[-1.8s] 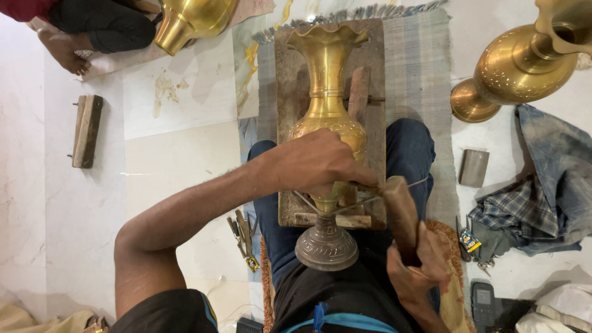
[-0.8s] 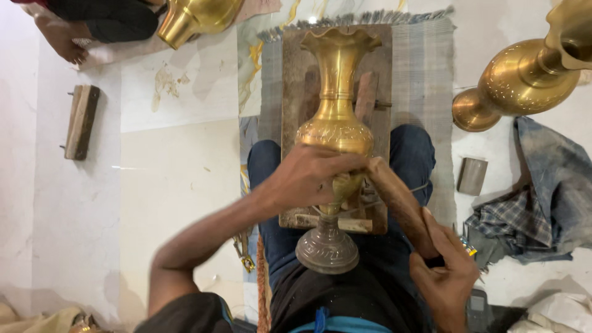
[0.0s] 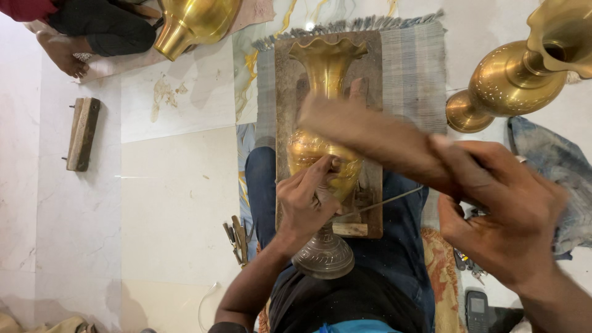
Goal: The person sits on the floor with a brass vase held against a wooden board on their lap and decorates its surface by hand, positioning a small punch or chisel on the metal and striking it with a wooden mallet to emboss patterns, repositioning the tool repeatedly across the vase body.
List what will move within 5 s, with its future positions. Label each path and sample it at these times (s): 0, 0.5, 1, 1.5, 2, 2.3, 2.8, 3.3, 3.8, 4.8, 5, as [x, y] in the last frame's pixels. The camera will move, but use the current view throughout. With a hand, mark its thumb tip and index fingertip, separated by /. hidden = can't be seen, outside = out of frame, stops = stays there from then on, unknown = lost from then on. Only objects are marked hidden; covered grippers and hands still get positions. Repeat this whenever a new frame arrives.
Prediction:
wooden mallet stick: [407, 153] [419, 184] [417, 222] [409, 215] [415, 227] [436, 226] [442, 183] [417, 183] [401, 161] [493, 193] [466, 206]
small metal chisel: [333, 165] [345, 168] [369, 183] [371, 178] [371, 188] [370, 179] [355, 169] [321, 158] [335, 161] [377, 165] [380, 162]
left hand: [330, 186]/[328, 157] [340, 198]/[352, 159] [352, 182]/[382, 178] [347, 176]/[386, 171] [351, 176]/[378, 181] [346, 177]/[381, 177] [343, 184]/[361, 157] [330, 168]/[326, 149] [328, 178]/[327, 149] [354, 172]/[387, 159] [353, 166]/[390, 155]
right hand: [443, 187]/[430, 145] [450, 214]/[463, 177] [420, 252]/[443, 224] [399, 251]/[422, 217] [405, 242]/[419, 233] [408, 247]/[431, 221] [444, 215]/[469, 177] [414, 224]/[434, 181] [430, 194]/[430, 141] [456, 232]/[474, 193] [436, 244]/[463, 212]

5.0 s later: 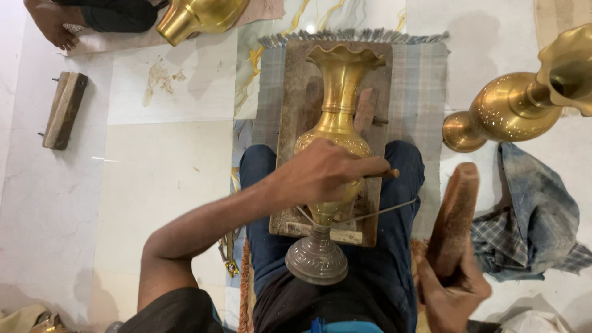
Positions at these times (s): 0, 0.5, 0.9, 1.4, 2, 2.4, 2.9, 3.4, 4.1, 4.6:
wooden mallet stick: [453, 222] [434, 241] [431, 216] [439, 170] [402, 167] [423, 169] [456, 171] [408, 224] [446, 170] [400, 126]
small metal chisel: [379, 173] [376, 183] [374, 175] [360, 173] [335, 169] [347, 167] [365, 164] [377, 177] [365, 159] [349, 156]
left hand: [351, 173]/[390, 167] [355, 177]/[380, 178] [343, 177]/[380, 173] [342, 194]/[362, 160] [330, 183]/[337, 155] [341, 187]/[344, 165] [356, 186]/[370, 156] [354, 167]/[384, 174] [342, 174]/[370, 151] [340, 185]/[346, 146]
right hand: [422, 257]/[451, 228] [394, 261]/[425, 237] [423, 243]/[450, 221] [438, 216]/[442, 169] [419, 210]/[426, 162] [444, 187]/[428, 145] [438, 206]/[455, 165] [396, 256]/[424, 224] [450, 209]/[477, 162] [442, 174]/[406, 130]

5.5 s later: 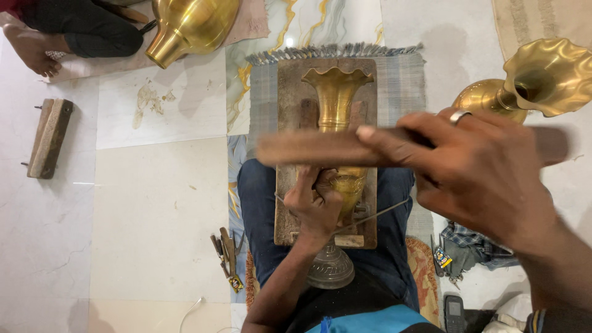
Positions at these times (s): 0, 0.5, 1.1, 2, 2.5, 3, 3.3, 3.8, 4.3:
wooden mallet stick: [393, 148] [400, 138] [412, 168] [425, 200] [449, 149] [425, 168] [407, 144] [394, 141] [419, 139]
small metal chisel: [340, 160] [338, 157] [356, 154] [374, 170] [359, 163] [349, 164] [343, 164] [336, 162] [349, 146]
left hand: [323, 173]/[323, 155] [325, 170]/[337, 144] [334, 169]/[362, 142] [346, 168]/[381, 167] [334, 182]/[361, 152] [332, 183]/[343, 161] [334, 181]/[338, 156] [331, 165]/[329, 148] [335, 155]/[349, 144]
right hand: [416, 165]/[360, 133] [428, 156]/[394, 116] [436, 209]/[437, 163] [434, 233]/[455, 206] [460, 204]/[459, 160] [471, 189]/[423, 143] [442, 172]/[403, 123] [432, 168]/[392, 116] [454, 171]/[419, 119]

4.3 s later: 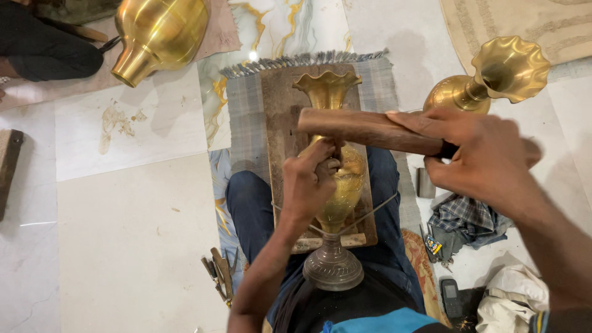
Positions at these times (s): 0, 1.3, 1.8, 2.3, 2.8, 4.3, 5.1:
wooden mallet stick: [402, 134] [401, 131] [387, 129] [385, 114] [414, 155] [388, 111] [378, 114]
small metal chisel: [337, 148] [329, 166] [324, 162] [337, 144] [346, 151] [342, 143] [327, 154]
left hand: [324, 158]/[337, 146] [326, 170]/[328, 152] [320, 170]/[317, 154] [328, 154]/[336, 136] [329, 159]/[354, 148] [328, 159]/[342, 135] [320, 158]/[324, 151]
right hand: [437, 161]/[400, 116] [439, 145]/[374, 112] [420, 148]/[368, 112] [422, 146]/[395, 101] [447, 177]/[446, 137] [435, 140]/[396, 99] [394, 123]/[339, 104]

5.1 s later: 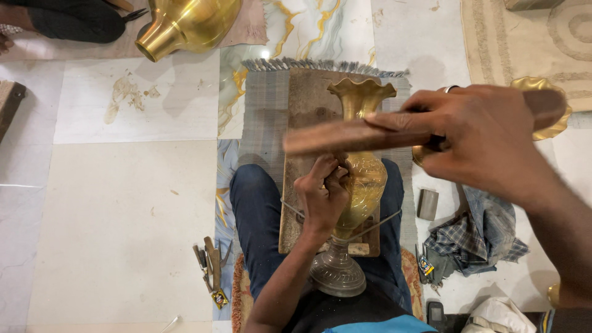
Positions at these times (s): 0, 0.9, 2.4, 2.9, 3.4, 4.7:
wooden mallet stick: [402, 130] [360, 285] [408, 264] [412, 238] [413, 251] [430, 138]
small metal chisel: [340, 161] [221, 223] hidden hidden hidden hidden
small metal chisel: hidden hidden [377, 169] [391, 202] [386, 213] [360, 177]
left hand: [334, 164]/[339, 157] [229, 212]/[219, 209] [362, 174]/[386, 157] [368, 192]/[396, 198] [370, 196]/[391, 212] [345, 195]/[364, 169]
right hand: [415, 141]/[367, 113] [367, 297]/[373, 277] [354, 259]/[366, 252] [373, 263]/[383, 255] [392, 258]/[404, 259] [433, 209]/[437, 182]

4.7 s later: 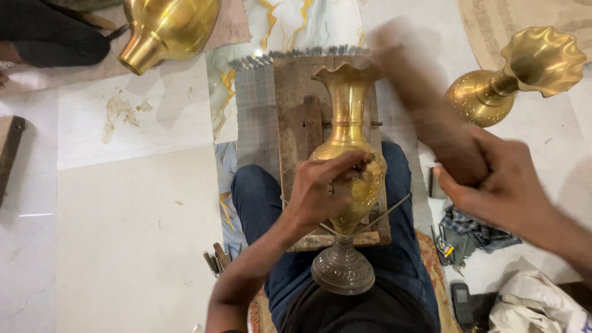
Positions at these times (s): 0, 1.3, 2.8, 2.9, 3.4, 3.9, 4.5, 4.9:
wooden mallet stick: [430, 111] [441, 171] [369, 144] [338, 136] [349, 130] [392, 158] [426, 209] [436, 231]
small metal chisel: [362, 163] [382, 170] [333, 175] [334, 171] [345, 168] [355, 175] [363, 186] [381, 194]
left hand: [348, 184]/[364, 154] [359, 174]/[391, 164] [334, 173]/[340, 165] [333, 173]/[335, 160] [336, 168]/[347, 157] [344, 184]/[367, 155] [354, 190]/[380, 189] [365, 198]/[391, 191]
right hand: [443, 187]/[443, 158] [427, 219]/[435, 201] [418, 151]/[414, 131] [402, 153]/[397, 129] [413, 161]/[408, 138] [445, 189]/[442, 162] [441, 226]/[456, 215] [417, 248]/[430, 243]

